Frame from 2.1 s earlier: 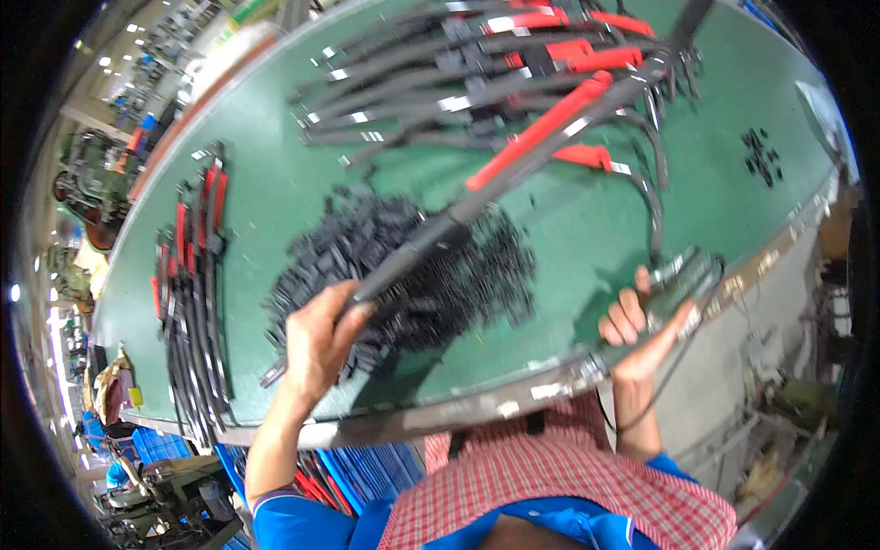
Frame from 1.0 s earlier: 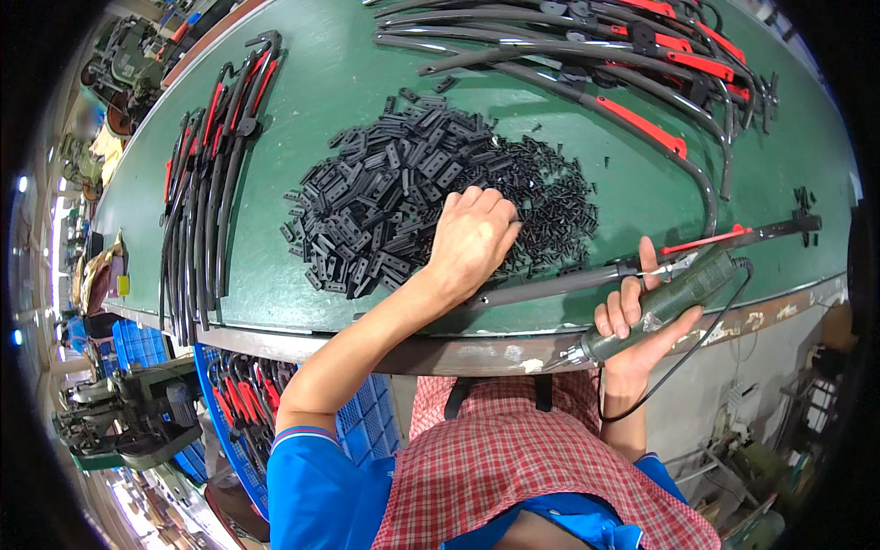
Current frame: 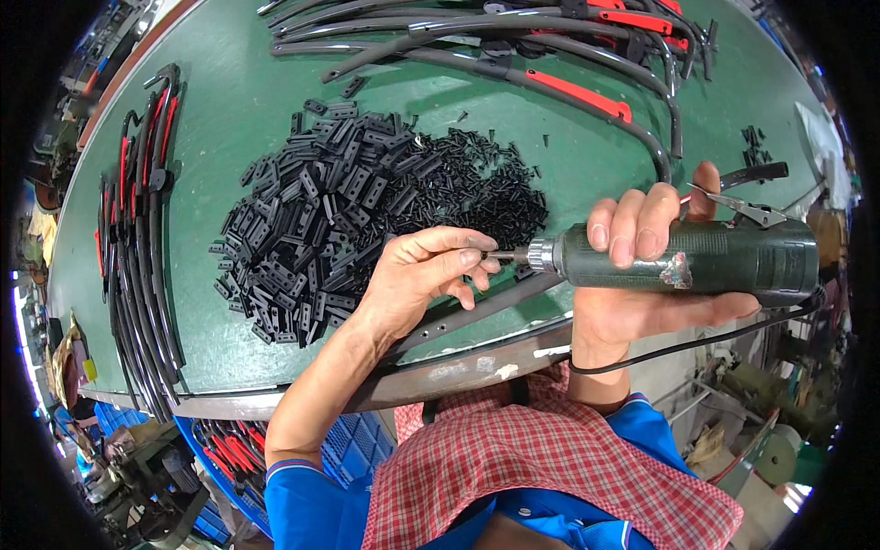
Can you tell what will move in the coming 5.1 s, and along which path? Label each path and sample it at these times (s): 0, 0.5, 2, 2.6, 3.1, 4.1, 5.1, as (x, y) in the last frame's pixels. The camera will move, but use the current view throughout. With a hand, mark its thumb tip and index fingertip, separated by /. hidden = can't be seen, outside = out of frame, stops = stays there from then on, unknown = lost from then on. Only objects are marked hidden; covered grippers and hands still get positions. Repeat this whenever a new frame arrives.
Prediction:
green electric screwdriver: (681, 258) (668, 239) (624, 316) (393, 439) (568, 269) (606, 292) (484, 423)
curved dark tube with red lever: (543, 282) (543, 282) (504, 302) (416, 341) (466, 325) (466, 325) (449, 326)
left hand: (471, 247)/(486, 239) (461, 250)/(483, 240) (431, 332)/(421, 315) (436, 337)/(424, 323) (430, 275)/(437, 249) (415, 291)/(428, 278) (439, 346)/(430, 320)
right hand: (757, 324)/(703, 152) (734, 248)/(672, 166) (715, 358)/(619, 206) (417, 472)/(324, 294) (624, 243)/(536, 211) (723, 367)/(617, 146) (546, 503)/(431, 309)

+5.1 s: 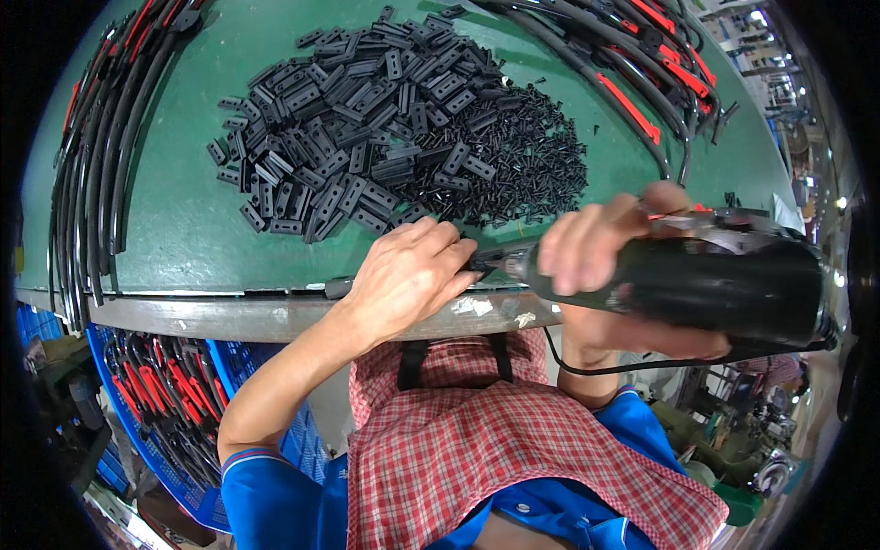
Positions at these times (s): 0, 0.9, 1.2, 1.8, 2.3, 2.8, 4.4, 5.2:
green electric screwdriver: (674, 282) (651, 266) (642, 267) (641, 265) (659, 284) (632, 265) (631, 243) (613, 242)
curved dark tube with red lever: (512, 249) (150, 21) outside outside outside outside hidden hidden
curved dark tube with red lever: (573, 59) (573, 59) (573, 59) (581, 99) (603, 242) (555, 236) stops
black plastic mounting pad: hidden hidden hidden hidden hidden hidden (400, 143) (449, 149)
left hand: (468, 278)/(466, 248) (127, 127)/(122, 123) (172, 61)/(163, 54) (529, 66)/(537, 51) (558, 258)/(557, 232) (513, 185)/(513, 172) (401, 159)/(404, 133) (446, 165)/(445, 138)
right hand: (698, 373)/(668, 167) (682, 268)/(659, 234) (670, 269)/(646, 232) (668, 270)/(647, 232) (692, 292)/(654, 224) (676, 271)/(615, 204) (679, 238)/(642, 188) (656, 235)/(612, 193)

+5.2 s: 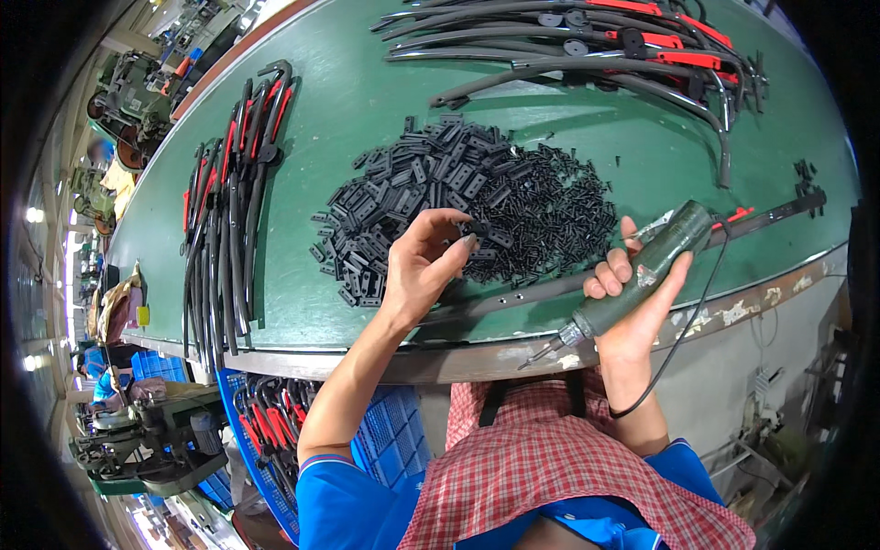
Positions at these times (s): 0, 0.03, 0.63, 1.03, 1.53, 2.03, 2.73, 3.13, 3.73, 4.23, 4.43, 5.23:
green electric screwdriver: (641, 274) (641, 274) (642, 272) (641, 271) (644, 275) (669, 284) (671, 248) (625, 282) (628, 282) (652, 246) (640, 245) (640, 257)
curved dark tube with red lever: (577, 282) (577, 282) (577, 282) (577, 282) (584, 280) (586, 278) (601, 277) (574, 287) (574, 287) (542, 298) (539, 304) (547, 305)
black plastic mounting pad: (470, 230) (474, 232) (492, 248) (498, 254) (504, 300) (517, 297) (523, 296) (517, 300) (507, 305) (498, 310) (497, 313) (518, 316)
left hand: (469, 243)/(466, 222) (470, 243)/(468, 222) (480, 241)/(503, 223) (510, 266)/(513, 229) (500, 313)/(501, 288) (514, 310)/(513, 287) (519, 310)/(517, 288) (532, 232)/(527, 222) (544, 242)/(536, 233) (511, 319)/(498, 301) (510, 321)/(498, 303) (520, 337)/(505, 325)
right hand: (688, 253)/(628, 225) (689, 253)/(629, 225) (688, 252)/(629, 226) (689, 251)/(627, 226) (690, 250)/(625, 223) (752, 329)/(652, 175) (733, 236)/(642, 166) (662, 252)/(598, 236) (670, 248)/(603, 233) (752, 277)/(637, 141) (742, 266)/(622, 145) (733, 274)/(603, 169)

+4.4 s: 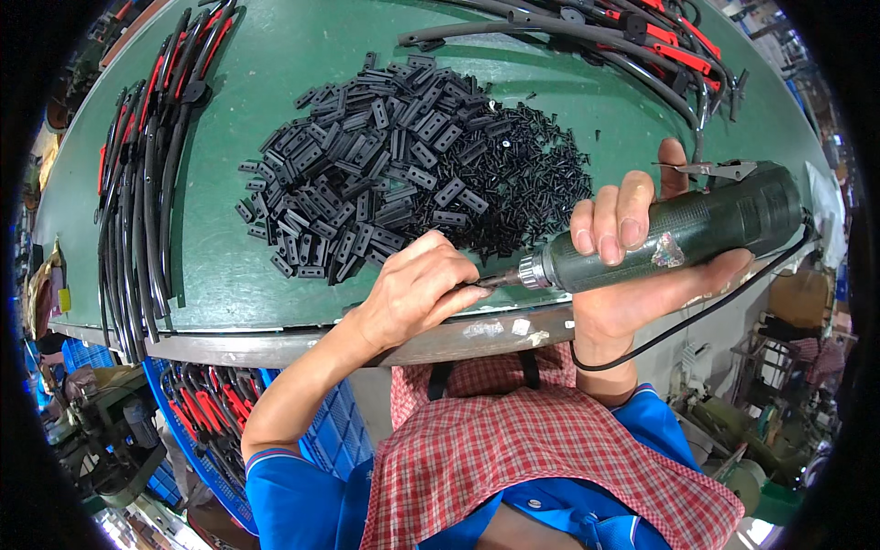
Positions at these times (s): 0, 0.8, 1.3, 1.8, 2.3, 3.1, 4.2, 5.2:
green electric screwdriver: (664, 234) (665, 247) (659, 277) (571, 342) (674, 289) (692, 297) (700, 331) (672, 258)
curved dark tube with red lever: (509, 275) (516, 278) (522, 269) (471, 293) (590, 253) (611, 233) (585, 279) (153, 141)
black plastic mounting pad: (467, 286) (490, 289) (479, 287) (468, 290) (466, 292) (463, 295) (547, 296) hidden
left hand: (480, 295)/(471, 275) (489, 311)/(477, 300) (466, 305)/(458, 276) (464, 304)/(453, 286) (463, 304)/(487, 277) (445, 313)/(453, 285) (536, 306)/(543, 281) (156, 226)/(146, 218)
right hand: (755, 272)/(664, 129) (747, 279)/(642, 149) (741, 341)/(656, 158) (613, 369)/(483, 230) (720, 287)/(680, 238) (734, 302)/(697, 245) (721, 399)/(685, 233) (698, 262)/(675, 229)

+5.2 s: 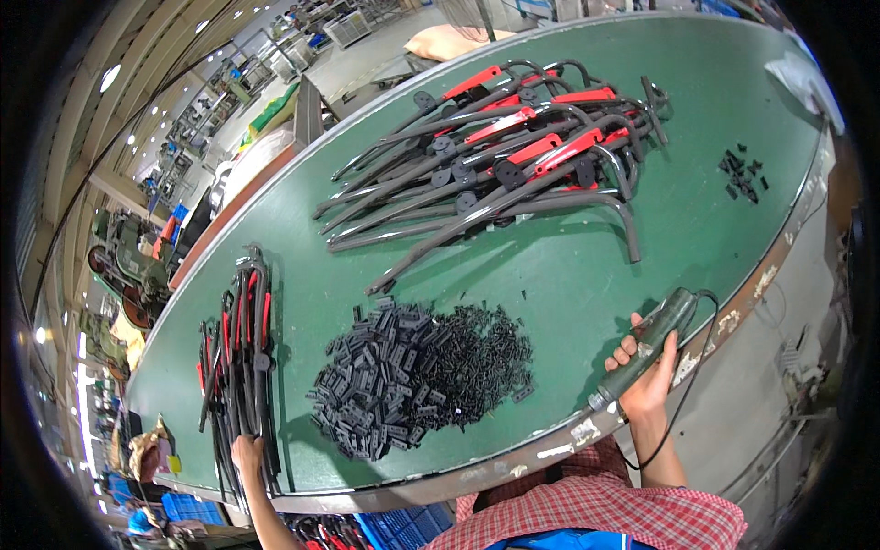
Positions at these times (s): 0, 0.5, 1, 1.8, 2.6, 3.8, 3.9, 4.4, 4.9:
green electric screwdriver: (645, 346) (643, 347) (650, 351) (587, 387) (562, 351) (532, 377) (529, 380) (585, 359) (575, 382)
curved dark tube with red lever: (245, 371) (254, 352) (254, 352) (254, 352) hidden hidden hidden hidden hidden
curved dark tube with red lever: (509, 175) (479, 167) (566, 345) (520, 408) stops
left hand: (261, 428)/(253, 422) (393, 234)/(388, 218) (449, 429)/(449, 404) (496, 362)/(488, 351) (444, 373)/(449, 364) (459, 385)/(465, 395) (460, 386)/(465, 399) (448, 428)/(450, 413) (325, 397)/(323, 390)
right hand: (675, 332)/(638, 318) (670, 332)/(632, 319) (678, 335)/(631, 321) (613, 367)/(562, 345) (624, 360)/(550, 272) (595, 411)/(522, 300) (592, 413)/(519, 304) (633, 327)/(572, 312) (608, 352)/(558, 336)

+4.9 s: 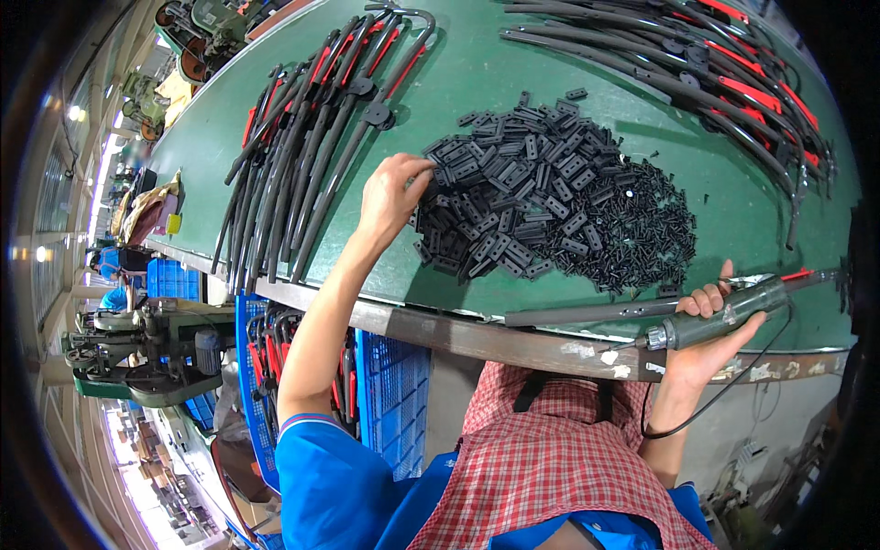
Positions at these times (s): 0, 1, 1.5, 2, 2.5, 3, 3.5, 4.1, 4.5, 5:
green electric screwdriver: (718, 315) (713, 315) (763, 340) (739, 344) (758, 320) (763, 326) (767, 345) (760, 353) (750, 357) (717, 362)
curved dark tube with red lever: (663, 307) (663, 307) (700, 303) (661, 306) (663, 305) (665, 305) (722, 293) (727, 292) (727, 292) (720, 292)
black plastic mounting pad: (432, 168) (584, 300) (625, 313) (626, 314) (631, 315) stops
left hand: (426, 174)/(427, 164) (568, 294)/(580, 271) (617, 323)/(622, 305) (621, 325)/(624, 306) stops
right hand: (762, 309)/(728, 262) (756, 312)/(721, 264) (805, 379)/(784, 266) (733, 358)/(709, 250) (787, 394)/(777, 241) (797, 399)/(793, 248) (810, 405)/(802, 264) (791, 420)/(795, 273) (774, 444)/(787, 276) (720, 427)/(727, 305)

